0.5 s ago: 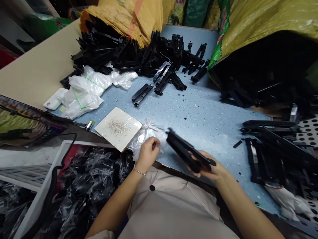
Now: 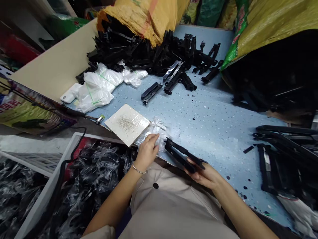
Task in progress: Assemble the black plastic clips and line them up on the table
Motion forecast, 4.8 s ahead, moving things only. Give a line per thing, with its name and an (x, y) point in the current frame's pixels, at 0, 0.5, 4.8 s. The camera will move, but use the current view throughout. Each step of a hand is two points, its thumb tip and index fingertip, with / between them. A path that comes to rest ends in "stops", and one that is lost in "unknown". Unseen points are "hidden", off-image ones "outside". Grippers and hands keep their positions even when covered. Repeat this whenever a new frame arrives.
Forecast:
black plastic clip: (183, 156) (187, 147) hidden
left hand: (157, 145)/(162, 135) (154, 142)/(156, 142) unknown
right hand: (187, 159)/(185, 162) (190, 155)/(181, 154) (169, 99)/(169, 96)

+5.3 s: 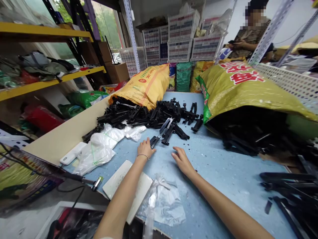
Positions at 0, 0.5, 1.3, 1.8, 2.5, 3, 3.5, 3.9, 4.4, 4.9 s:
black plastic clip: (154, 141) (191, 186) (210, 204) (230, 238) stops
black plastic clip: (181, 133) (181, 133) (181, 133) (186, 148) (191, 176) (198, 200) (218, 231) stops
black plastic clip: (168, 134) (168, 134) (168, 134) (168, 134) (168, 134) (168, 134) (167, 162) (188, 198) (188, 204) (189, 214)
left hand: (156, 148)/(151, 140) (190, 182)/(195, 186) (203, 198)/(201, 186) (188, 165)/(188, 163) (191, 166)/(191, 167) (196, 185)/(189, 175) (167, 162)/(170, 164) (197, 183)/(191, 177) (200, 193)/(192, 183) (204, 208)/(197, 195)
right hand: (173, 155)/(172, 149) (198, 172)/(196, 166) (192, 153)/(191, 156) (197, 156)/(195, 157) (202, 191)/(198, 192) (176, 160)/(174, 159) (176, 180)/(170, 180) (193, 172)/(191, 171) (199, 175)/(197, 184) (204, 195)/(211, 201)

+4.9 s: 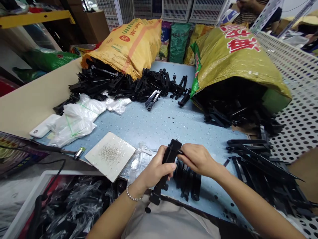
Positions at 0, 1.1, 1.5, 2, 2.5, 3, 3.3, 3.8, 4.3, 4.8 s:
black plastic clip: (165, 171) (169, 174) (170, 168) (168, 165) (164, 170) (164, 169) (164, 170) (163, 159) (178, 167) (184, 164)
black plastic clip: (184, 99) (184, 99) (184, 99) (184, 99) (184, 99) (184, 99) (184, 99) (184, 99) (184, 98) (167, 136)
left hand: (176, 165)/(173, 156) (181, 178)/(177, 165) (178, 172)/(172, 152) (173, 164)/(168, 150) (169, 159)/(163, 150) (168, 157)/(161, 149) (168, 155)/(162, 150) (161, 145)/(158, 143) (173, 162)/(172, 150) (160, 125)/(166, 127)
right hand: (179, 156)/(184, 160) (185, 159)/(193, 177) (181, 162)/(185, 169) (179, 152)/(178, 165) (175, 151)/(171, 161) (173, 149)/(170, 158) (171, 154)/(174, 154) (167, 181)/(166, 179) (176, 106)/(176, 101) (182, 135)/(178, 136)

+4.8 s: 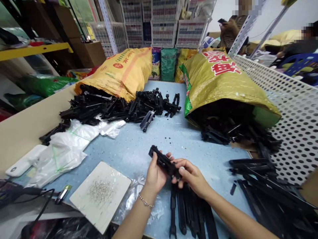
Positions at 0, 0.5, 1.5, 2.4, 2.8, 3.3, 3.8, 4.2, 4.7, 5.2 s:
black plastic clip: (208, 216) (208, 216) (208, 216) (208, 216) (208, 216) (223, 235) (212, 199) (215, 198) stops
black plastic clip: (194, 210) (194, 210) (194, 210) (194, 210) (194, 210) (194, 210) (204, 199) (201, 193) stops
black plastic clip: (164, 163) (164, 187) (177, 213) (185, 227) stops
black plastic clip: (147, 121) (147, 121) (147, 122) (161, 186) (154, 189) (160, 210) (161, 199) (182, 206) (171, 196) (158, 193)
small clear plastic bag: hidden hidden hidden hidden hidden hidden hidden (146, 206) (144, 199) (139, 201)
left hand: (155, 153)/(163, 153) (164, 171)/(164, 169) (173, 197)/(170, 180) (159, 172)/(162, 165) (153, 175)/(156, 169) (163, 192)/(162, 188) (160, 184)/(165, 186) (159, 211)/(152, 205) (154, 204)/(149, 206) (147, 204)/(146, 207)
right hand: (180, 164)/(176, 164) (169, 163)/(169, 171) (149, 130)/(142, 123) (174, 171)/(170, 165) (170, 191)/(169, 195) (207, 215)/(207, 201) (201, 198)/(199, 179) outside/(181, 220) (176, 223)/(170, 213) (163, 215)/(159, 211)

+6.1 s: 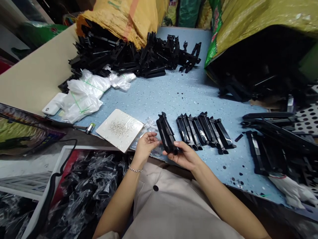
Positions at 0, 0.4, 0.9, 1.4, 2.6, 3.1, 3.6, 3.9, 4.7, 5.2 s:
black plastic clip: (186, 131) (186, 131) (186, 131) (186, 131) (187, 134) (182, 124) (191, 136) (198, 132) (197, 135) (211, 178)
black plastic clip: (167, 133) (165, 135) (172, 132) (185, 130) hidden hidden hidden hidden hidden hidden
small clear plastic bag: (153, 137) (151, 138) (157, 138) (161, 142) hidden hidden hidden hidden hidden hidden
small clear plastic bag: hidden hidden hidden hidden (153, 137) (152, 137) (170, 141) (165, 131) (176, 135) (195, 134)
left hand: (160, 142)/(155, 136) (160, 142)/(156, 138) (155, 141)/(153, 140) (148, 148)/(159, 141) unknown
right hand: (173, 144)/(168, 143) (172, 145)/(169, 146) (176, 144)/(173, 145) (189, 145)/(184, 142) (184, 125)/(175, 128) (184, 134)/(179, 129) (189, 145)/(184, 143) (196, 141)/(187, 138) (194, 144)/(188, 140) (216, 179)/(201, 186)

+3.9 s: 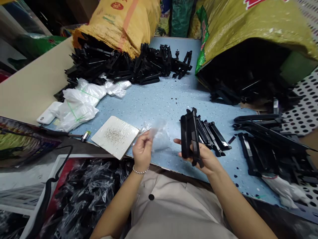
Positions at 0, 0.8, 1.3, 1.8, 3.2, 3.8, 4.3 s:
black plastic clip: (190, 137) (190, 139) (204, 182) (196, 159) hidden hidden hidden
small clear plastic bag: (159, 136) (170, 140) (189, 138) (180, 131) hidden hidden hidden
tied clear plastic strip: (144, 129) (144, 129) (144, 129) (144, 129) (137, 142) hidden hidden
white square board with small pins: (115, 136) (115, 136) (115, 136) (115, 136) (115, 136) (109, 128) (112, 129)
left hand: (154, 140)/(156, 137) (160, 140)/(162, 139) (184, 145)/(187, 135) (175, 148)/(178, 131) (111, 152)/(120, 162) (104, 141)/(108, 145) (107, 144)/(105, 156)
right hand: (188, 145)/(180, 143) (187, 148)/(182, 145) (207, 183)/(194, 190) (201, 167)/(192, 172) (141, 145)/(141, 135) unknown

